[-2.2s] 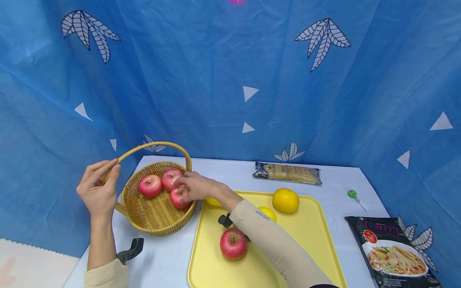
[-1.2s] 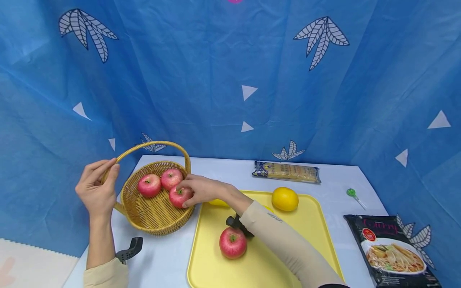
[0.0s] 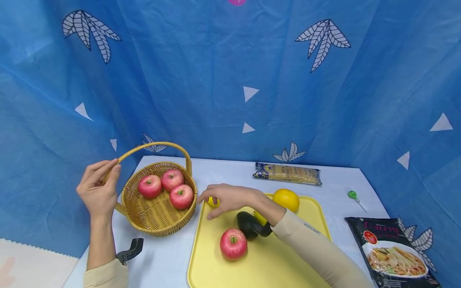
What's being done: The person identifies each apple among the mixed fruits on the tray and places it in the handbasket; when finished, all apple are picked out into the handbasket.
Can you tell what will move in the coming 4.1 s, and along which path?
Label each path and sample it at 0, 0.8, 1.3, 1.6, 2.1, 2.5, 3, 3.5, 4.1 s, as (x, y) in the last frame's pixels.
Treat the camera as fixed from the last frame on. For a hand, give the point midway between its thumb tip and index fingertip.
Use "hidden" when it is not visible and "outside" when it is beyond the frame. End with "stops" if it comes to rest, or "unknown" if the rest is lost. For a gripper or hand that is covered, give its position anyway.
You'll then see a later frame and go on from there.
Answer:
red apple: (233, 244) (233, 244) (233, 245) (232, 246) (231, 248) (229, 252) (228, 253) (226, 254) (225, 251)
right hand: (201, 214) (219, 233) (225, 246) (228, 251) (228, 253) (224, 259) (223, 260) (222, 261) (219, 258)

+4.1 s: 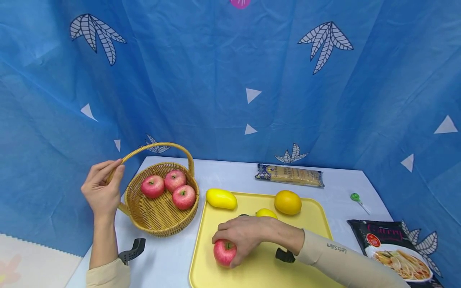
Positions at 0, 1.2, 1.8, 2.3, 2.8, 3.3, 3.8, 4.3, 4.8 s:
red apple: (226, 252) (220, 245) (216, 241) (211, 234) (206, 229) (200, 226) (196, 223) (190, 218) (185, 214)
right hand: (221, 258) (214, 252) (210, 247) (204, 241) (200, 236) (193, 232) (188, 229) (182, 224) (177, 220)

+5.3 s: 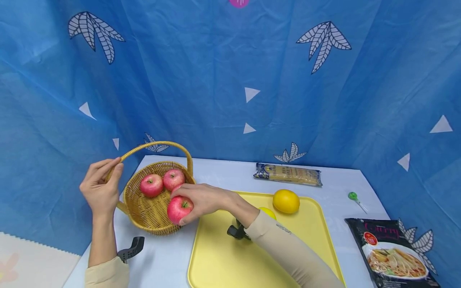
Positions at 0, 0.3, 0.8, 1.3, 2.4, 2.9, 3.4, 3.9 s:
red apple: (180, 210) (176, 209) (167, 212) (166, 211) (169, 208) (167, 208) stops
right hand: (173, 215) (168, 214) (159, 216) (158, 214) (161, 210) (158, 211) stops

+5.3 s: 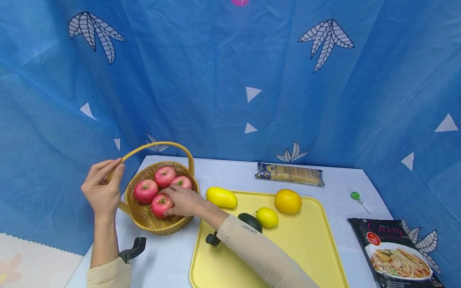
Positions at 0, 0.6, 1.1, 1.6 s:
right hand: (159, 205) (161, 203) (172, 199) unknown

